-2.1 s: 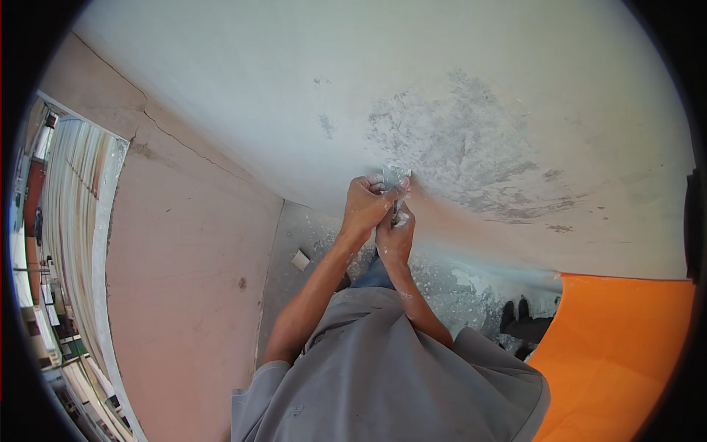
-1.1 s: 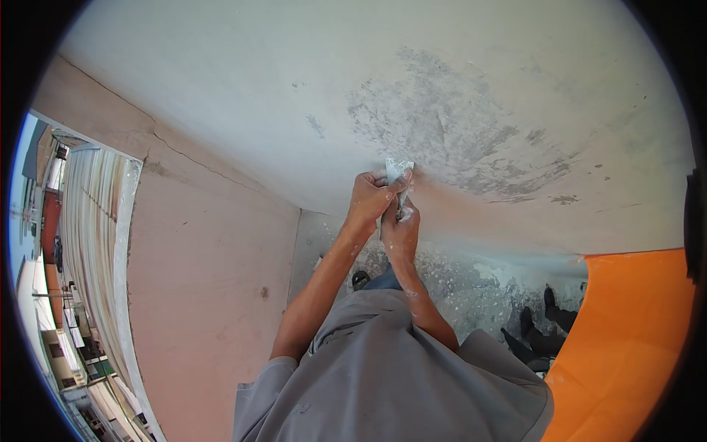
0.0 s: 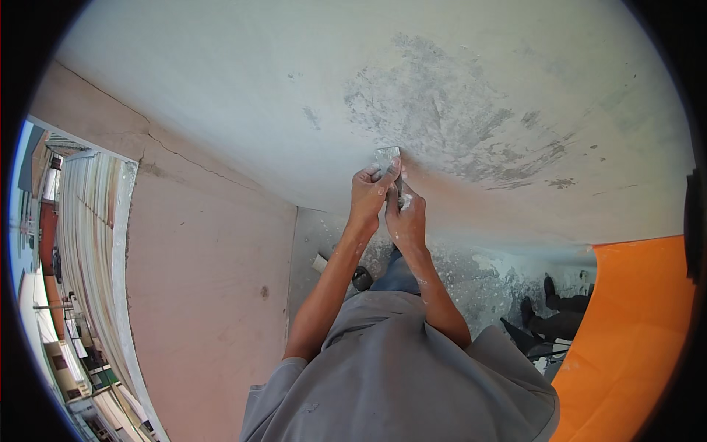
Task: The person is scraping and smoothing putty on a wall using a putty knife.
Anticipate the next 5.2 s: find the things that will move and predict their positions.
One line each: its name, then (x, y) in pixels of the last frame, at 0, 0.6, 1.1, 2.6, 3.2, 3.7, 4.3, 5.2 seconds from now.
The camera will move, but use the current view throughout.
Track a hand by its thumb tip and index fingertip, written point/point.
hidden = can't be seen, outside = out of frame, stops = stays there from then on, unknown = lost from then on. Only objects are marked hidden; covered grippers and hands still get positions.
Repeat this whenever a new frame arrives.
metal putty knife: (393, 177) (410, 174) (400, 175) (402, 169) (399, 255) (447, 192) (457, 182) (449, 179)
left hand: (401, 165)/(402, 171) (408, 159)/(415, 163) (399, 157)/(406, 163) (399, 156)/(409, 159) (398, 242)/(402, 251) (455, 182)/(449, 192) (474, 169)/(467, 178) (467, 166)/(454, 176)
right hand: (394, 188)/(393, 180) (417, 188)/(420, 170) (403, 185)/(407, 166) (412, 186)/(417, 178) (399, 265)/(397, 258) (442, 201)/(435, 194) (452, 187)/(442, 181) (447, 183)/(435, 176)

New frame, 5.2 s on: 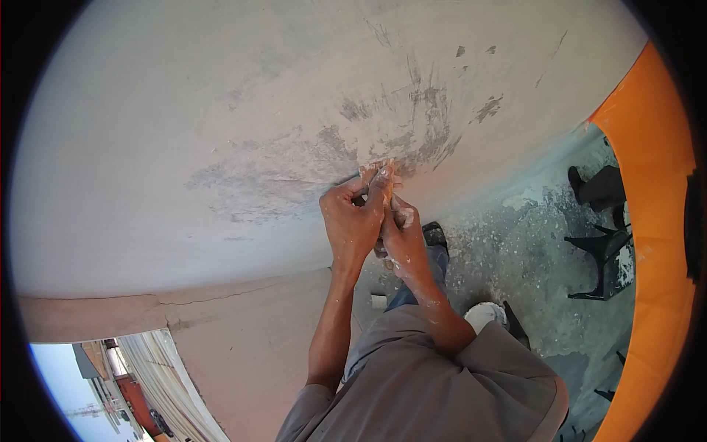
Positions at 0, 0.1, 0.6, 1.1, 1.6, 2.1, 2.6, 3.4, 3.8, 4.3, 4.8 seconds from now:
metal putty knife: (381, 197) (389, 192) (388, 198) (405, 195) (402, 200) (413, 190) (403, 195) (382, 205) (384, 202) (394, 203) (377, 205)
left hand: (385, 174)/(383, 190) (387, 172)/(388, 198) (390, 177)/(390, 184) (404, 176)/(411, 192) (407, 172)/(405, 181) (412, 165)/(421, 177) (396, 175)/(409, 193) (381, 189)/(384, 189) (383, 184)/(385, 178) (386, 182)/(399, 192) (380, 180)/(383, 180)
right hand: (383, 200)/(370, 202) (391, 197)/(381, 199) (386, 203)/(374, 206) (405, 199)/(398, 205) (401, 198)/(389, 207) (414, 192)/(405, 198) (402, 201)/(397, 203) (384, 208)/(375, 222) (385, 203)/(375, 218) (391, 201)/(385, 215) (373, 206)/(362, 214)

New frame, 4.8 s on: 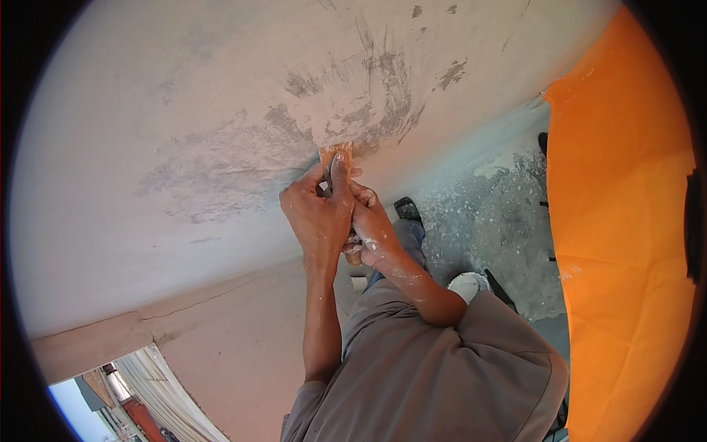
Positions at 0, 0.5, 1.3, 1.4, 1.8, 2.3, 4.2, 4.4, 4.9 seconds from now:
metal putty knife: (340, 186) (361, 176) (353, 178) (349, 203) (361, 249) (379, 199) (351, 191) (361, 206) (313, 204)
left hand: (341, 158)/(344, 159) (350, 156)/(366, 159) (347, 160)/(359, 167) (342, 189)/(356, 193) (340, 247)/(350, 241) (322, 300)/(324, 292) (345, 293)/(349, 285) (344, 294)/(347, 285) (342, 301)/(344, 292)
right hand: (336, 187)/(326, 196) (363, 175)/(360, 190) (353, 186)/(345, 194) (356, 211)/(352, 219) (378, 254)/(377, 245) (382, 203)/(386, 211) (354, 194)/(356, 191) (363, 209)/(366, 206) (321, 207)/(325, 204)

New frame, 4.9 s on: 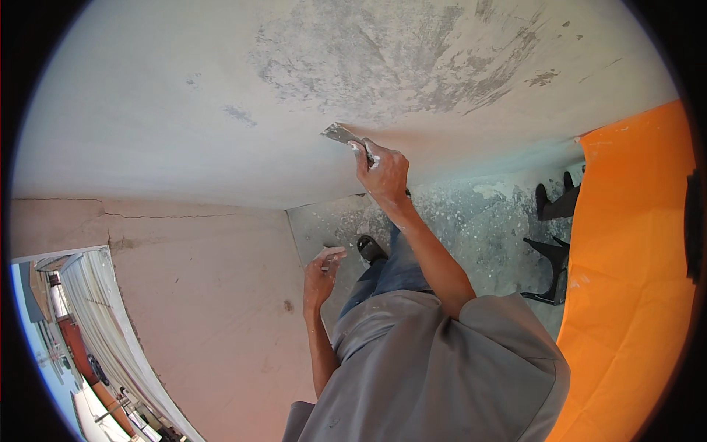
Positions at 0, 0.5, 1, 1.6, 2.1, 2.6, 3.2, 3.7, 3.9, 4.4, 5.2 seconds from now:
metal putty knife: (352, 141) (339, 141) (320, 183) (435, 193) (504, 167) (527, 186) (533, 156) (527, 167) (531, 173) (518, 138) (470, 134)
left hand: (335, 258)/(340, 250) (332, 257)/(336, 247) (316, 244)/(325, 238) (339, 208)/(360, 231) (372, 144)/(330, 110) unknown
right hand: (361, 147)/(363, 147) (338, 148)/(341, 149) (330, 189)/(329, 203) (441, 200)/(435, 212) (506, 169)/(499, 185) (527, 184)/(518, 199) (536, 153)/(522, 167) (528, 164)/(513, 164) (539, 171)/(522, 170) (527, 126)/(510, 132) (489, 119)/(472, 123)

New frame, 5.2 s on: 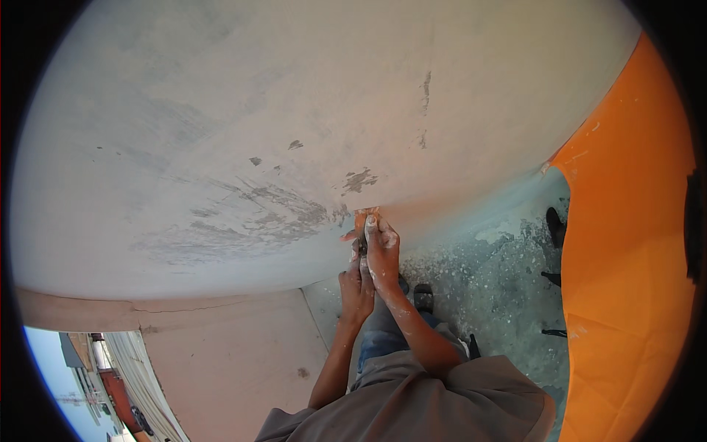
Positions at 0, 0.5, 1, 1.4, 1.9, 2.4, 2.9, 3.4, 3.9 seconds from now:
metal putty knife: (366, 234) (367, 236) (367, 256) (350, 230) (346, 231) (353, 229) (354, 227) (346, 227) (357, 224)
left hand: (365, 259)/(366, 251) (371, 261)/(374, 256) (387, 280)/(398, 297) (352, 263)/(376, 269) (347, 261)/(362, 262) (360, 256)/(378, 260) (361, 257)/(375, 267) (346, 257)/(355, 278) (365, 250)/(382, 254)
right hand: (373, 217)/(359, 225) (378, 209)/(362, 218) (371, 233)/(365, 245) (351, 216)/(340, 222) (351, 205)/(333, 228) (353, 206)/(340, 220) (352, 206)/(339, 224) (350, 208)/(331, 228) (355, 204)/(344, 220)

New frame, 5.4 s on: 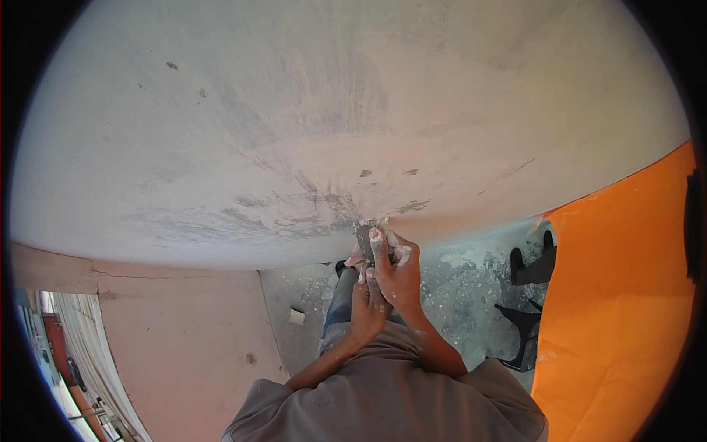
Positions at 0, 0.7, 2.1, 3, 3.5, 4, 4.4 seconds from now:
metal putty knife: (370, 245) (360, 246) (358, 251) (364, 250) (354, 247) (376, 251) (390, 229)
left hand: (361, 270)/(376, 272) (357, 266)/(368, 274) (360, 277)/(366, 294) (364, 269)/(375, 281) (347, 265)/(345, 274) (375, 267)/(387, 281) (394, 259)/(408, 272)
right hand: (371, 234)/(361, 236) (368, 230)/(349, 238) (367, 232)/(347, 245) (368, 231)/(351, 233) (367, 229)/(343, 243) (383, 229)/(368, 238) (395, 216)/(381, 225)

